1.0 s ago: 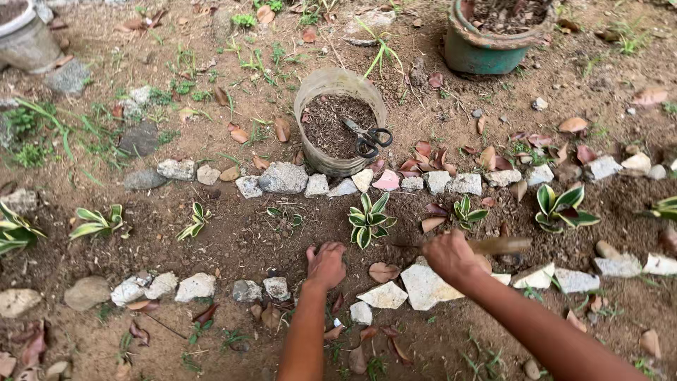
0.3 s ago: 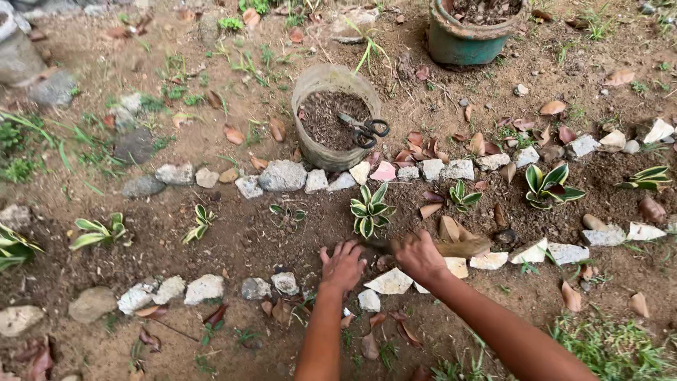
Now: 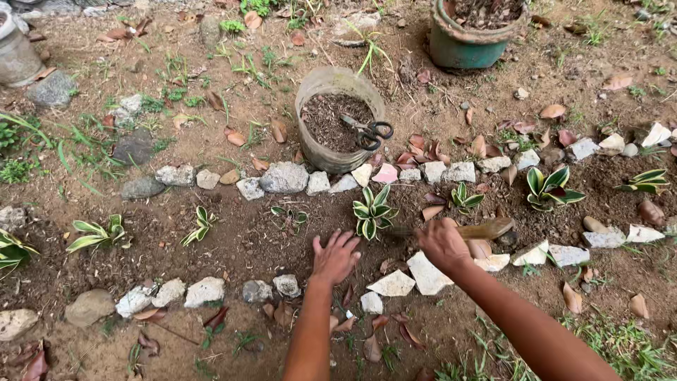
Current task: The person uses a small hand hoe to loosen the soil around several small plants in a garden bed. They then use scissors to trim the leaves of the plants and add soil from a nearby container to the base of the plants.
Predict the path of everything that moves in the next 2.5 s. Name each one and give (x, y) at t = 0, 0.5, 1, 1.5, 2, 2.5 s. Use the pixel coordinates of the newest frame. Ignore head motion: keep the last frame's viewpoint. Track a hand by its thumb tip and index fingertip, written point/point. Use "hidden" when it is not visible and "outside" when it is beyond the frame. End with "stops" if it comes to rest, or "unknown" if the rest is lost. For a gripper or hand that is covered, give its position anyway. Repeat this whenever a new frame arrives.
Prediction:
long knife with wooden handle: (450, 232) (449, 229) (433, 236) (443, 243) stops
tan dry leaf: (432, 213) (432, 213) (432, 213) (433, 217) (434, 221) (460, 231)
left hand: (357, 256)/(357, 241) (350, 249)/(346, 232) (351, 240)/(343, 223) (359, 242)/(348, 230) (383, 272)/(376, 269) (375, 253)/(368, 255)
right hand: (436, 241)/(420, 228) (440, 233)/(421, 221) (429, 236)/(429, 231) (438, 205)/(426, 192) (436, 225)/(440, 219) (465, 214)/(457, 215)

